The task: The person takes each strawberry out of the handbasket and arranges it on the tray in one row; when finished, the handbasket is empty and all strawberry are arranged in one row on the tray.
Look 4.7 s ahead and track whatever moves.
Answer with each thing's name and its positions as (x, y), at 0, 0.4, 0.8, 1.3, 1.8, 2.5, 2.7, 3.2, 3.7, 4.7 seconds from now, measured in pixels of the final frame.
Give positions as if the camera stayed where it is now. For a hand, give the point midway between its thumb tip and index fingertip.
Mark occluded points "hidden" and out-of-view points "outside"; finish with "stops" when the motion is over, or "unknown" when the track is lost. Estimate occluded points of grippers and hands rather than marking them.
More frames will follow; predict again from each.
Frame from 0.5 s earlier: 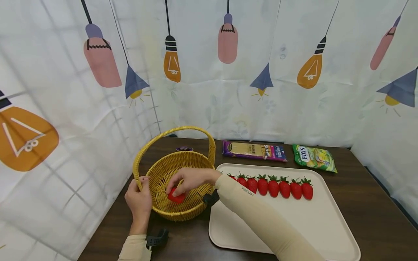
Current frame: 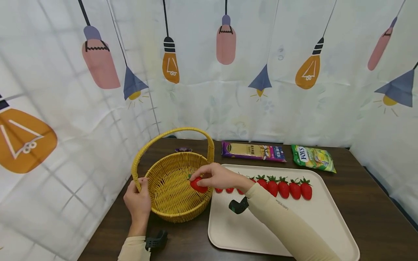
red strawberry with green leaves: (199, 184) (217, 183) (244, 185) (274, 186) (294, 185) (323, 187) (323, 188) (319, 192) stops
right hand: (187, 184) (209, 182) (238, 182) (267, 182) (290, 181) (321, 182) (321, 183) (319, 188) (318, 189) (330, 188)

